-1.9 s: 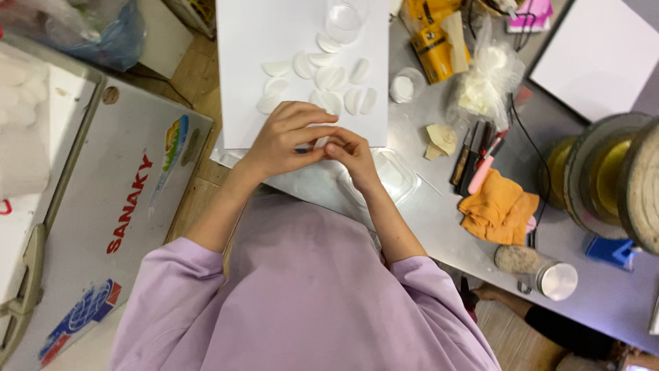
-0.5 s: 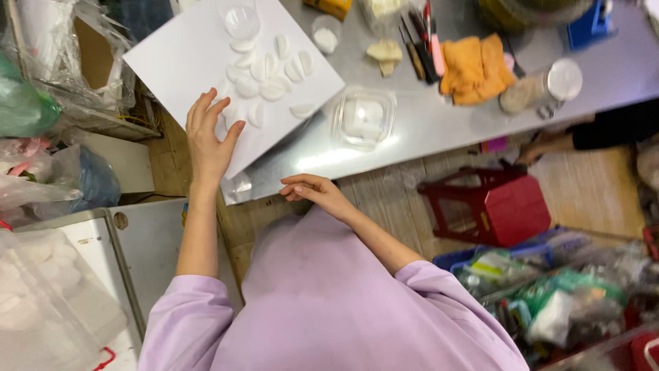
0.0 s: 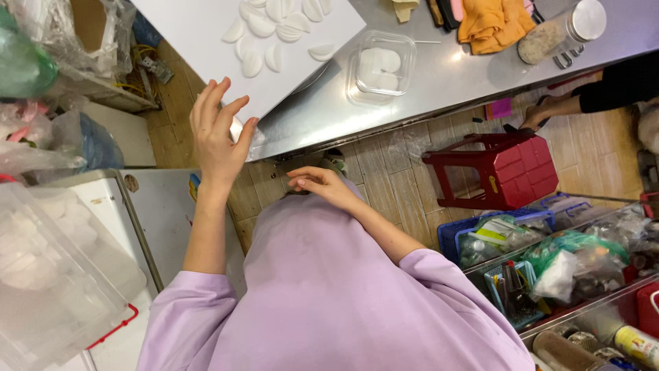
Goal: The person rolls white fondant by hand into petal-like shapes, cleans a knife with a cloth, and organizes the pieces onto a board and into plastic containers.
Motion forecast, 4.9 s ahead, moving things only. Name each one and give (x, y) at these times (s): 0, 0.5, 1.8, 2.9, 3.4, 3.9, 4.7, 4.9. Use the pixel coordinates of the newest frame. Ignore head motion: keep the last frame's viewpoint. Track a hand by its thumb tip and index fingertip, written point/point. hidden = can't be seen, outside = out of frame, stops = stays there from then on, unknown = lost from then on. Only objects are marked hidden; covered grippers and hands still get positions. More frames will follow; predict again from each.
large clear plastic bag: hidden hidden outside outside outside (445, 23) (407, 108) (370, 159)
white fondant petal: hidden hidden hidden hidden outside outside (428, 99) (415, 123)
left hand: (257, 119)/(246, 101) (275, 144)/(269, 131) outside outside outside (430, 19)/outside (395, 104)/(413, 69) (372, 174)/(377, 140)
right hand: (299, 182)/(290, 174) (335, 154)/(327, 147) outside outside outside outside (400, 93)/(390, 107) (356, 134)/(346, 131)

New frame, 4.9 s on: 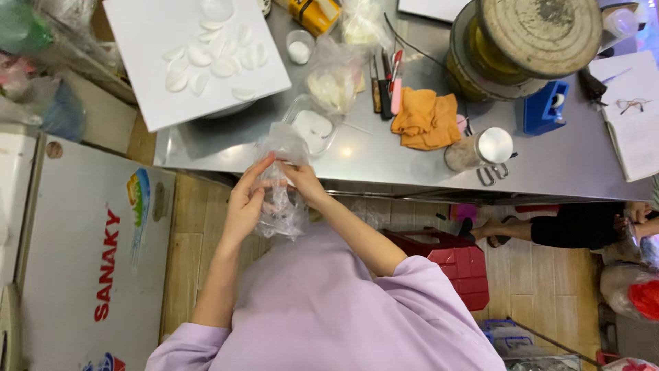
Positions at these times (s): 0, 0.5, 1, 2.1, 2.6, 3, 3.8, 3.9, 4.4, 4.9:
large clear plastic bag: (282, 185) (224, 262) (258, 207) (246, 141) (257, 144) (255, 146) (262, 153) (264, 159) (256, 149) (257, 148)
white fondant petal: (313, 156) (274, 198) (236, 240) (222, 152) (229, 154) (229, 153) (228, 157) (228, 157) (228, 161) hidden
bunch of white fondant petals: (213, 57) (213, 57) (213, 57) (213, 57) (213, 57) (201, 49) (195, 53) (195, 53) (195, 53) (189, 55)
left hand: (262, 189)/(270, 158) (191, 280)/(162, 268) (199, 230)/(197, 213) (203, 157)/(202, 159) (206, 150)/(207, 154) (207, 149)/(208, 152) (207, 141)/(207, 144) (205, 141)/(207, 144) (205, 143)/(207, 145) (210, 141)/(212, 143)
right hand: (282, 163)/(276, 160) (262, 280)/(245, 262) (263, 215)/(266, 173) (251, 104)/(250, 80) (249, 123)/(235, 99) (230, 74)/(230, 44) (238, 137)/(221, 127) (240, 152)/(220, 137) (257, 105)/(266, 89) (210, 84)/(204, 50)

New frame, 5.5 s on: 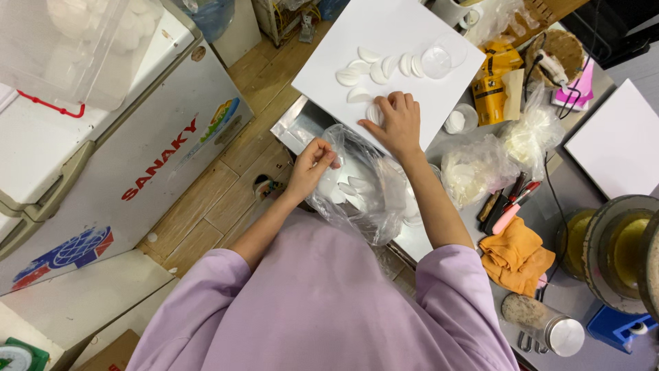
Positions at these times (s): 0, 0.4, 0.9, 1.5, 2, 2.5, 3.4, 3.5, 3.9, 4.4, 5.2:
bunch of white fondant petals: (376, 74) (377, 72) (377, 72) (369, 70) (367, 83) (366, 89) (346, 185) (346, 183) (342, 181) stops
left hand: (332, 153)/(331, 155) (330, 153)/(329, 154) (329, 151)/(328, 152) (324, 145)/(324, 147) (326, 144)/(325, 147) (325, 142)/(326, 145) (316, 136)/(316, 139) (317, 137)/(317, 140) (315, 137)/(315, 141) (315, 138)/(315, 141) (317, 142)/(317, 147)
right hand: (358, 125)/(375, 102) (375, 114)/(391, 105) (394, 108)/(405, 108) (358, 78)/(380, 41) (369, 115)/(390, 89) (374, 116)/(393, 102) (350, 143)/(361, 133) (348, 129)/(358, 110) (353, 144)/(358, 125) (339, 110)/(346, 84) (362, 141)/(364, 131)

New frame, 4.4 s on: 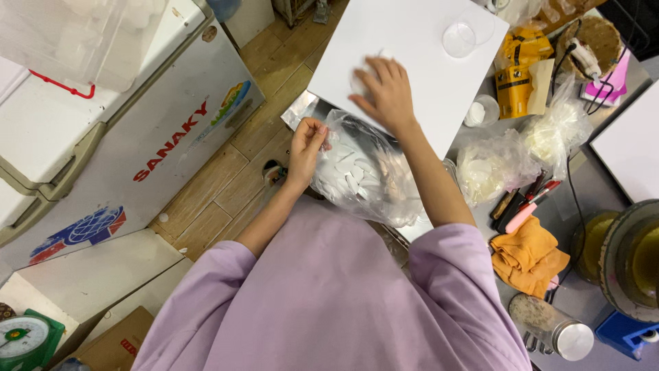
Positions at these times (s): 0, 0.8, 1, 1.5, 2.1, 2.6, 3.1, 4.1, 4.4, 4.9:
large white square board: (408, 60) (408, 60) (408, 60) (408, 60) (408, 60) (408, 60) (408, 60) (408, 60) (408, 60) (424, 74)
large clear plastic bag: (366, 170) (362, 175) (361, 177) (355, 178) (347, 178) (342, 179) (346, 184) (349, 199) (485, 277) (472, 264)
bunch of white fondant petals: (348, 173) (347, 173) (343, 174) (347, 176) (344, 180) (339, 179) (342, 180) (330, 178) (446, 272) (454, 258)
left hand: (324, 128)/(323, 132) (325, 132)/(325, 137) (324, 133)/(324, 138) (323, 141)/(324, 145) (322, 148)/(322, 152) (327, 152)/(327, 155) (330, 153)/(330, 157) (358, 277)/(363, 258) (421, 230)/(450, 216) (350, 96)/(334, 81)
right hand: (348, 99)/(357, 71) (372, 132)/(374, 122) (367, 135)/(379, 124) (335, 71)/(360, 43) (331, 70)/(354, 45) (327, 63)/(357, 44) (316, 92)/(335, 78) (435, 230)/(437, 223) (569, 338)/(570, 338) (619, 301)/(613, 294)

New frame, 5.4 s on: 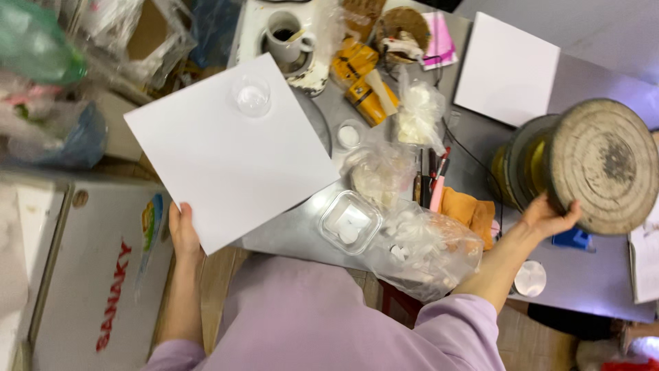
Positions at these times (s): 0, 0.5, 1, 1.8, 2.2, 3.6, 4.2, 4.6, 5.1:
large white square board: (235, 149) (164, 129) outside outside (109, 156) (214, 164) stops
clear plastic cup: (251, 95) (168, 61) (97, 82) outside (145, 89) (291, 120) stops
rusty metal cake turntable: (602, 165) (543, 193) (320, 155) (241, 138) (274, 132) hidden hidden hidden hidden
left hand: (190, 203)/(193, 194) (93, 206)/(105, 186) outside outside (1, 214)/(28, 191) (318, 182)/(364, 171) (407, 265)/(462, 238) (388, 242)/(405, 215) (368, 214)/(382, 193)
right hand: (586, 198)/(590, 179) (558, 263)/(569, 229) (358, 224)/(366, 184) (273, 196)/(273, 172) (281, 205)/(271, 181) (427, 311)/(391, 261) (387, 256)/(409, 212) (426, 235)/(379, 216) (409, 178)/(424, 151)

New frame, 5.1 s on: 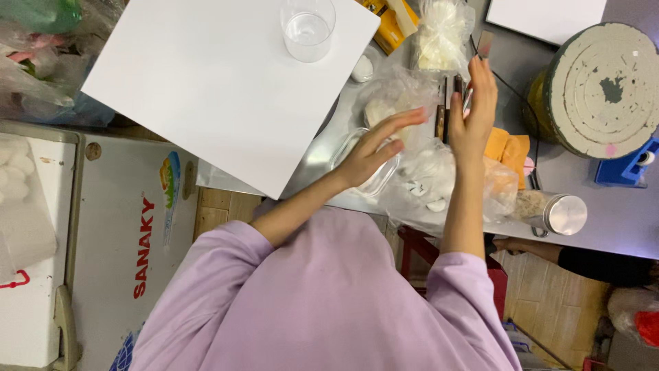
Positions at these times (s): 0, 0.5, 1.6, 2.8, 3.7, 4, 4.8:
large white square board: (232, 67) (220, 73) (228, 80) stops
clear plastic cup: (308, 29) (298, 52) (286, 25) stops
large clear plastic bag: (438, 188) (438, 188) (438, 188) (432, 203) (493, 117) stops
plastic bag with cream fondant lump: (394, 103) (431, 95) (379, 111) (398, 124) stops
thin metal craft knife: hidden hidden hidden hidden (404, 184) (402, 187) (279, 86)
bunch of white fondant petals: (427, 189) (427, 189) (427, 189) (425, 200) (497, 125) stops
left hand: (400, 145)/(415, 120) (318, 202)/(317, 180) (372, 167)/(380, 148) (346, 182)/(350, 173) (322, 201)/(326, 192) (292, 233)/(299, 230) (227, 267)/(233, 266)
right hand: (443, 104)/(461, 68) (432, 108)/(447, 101) (382, 124)/(385, 116) (464, 210)/(464, 200) (407, 187)/(412, 178) (410, 195)/(416, 193) (287, 117)/(305, 121)

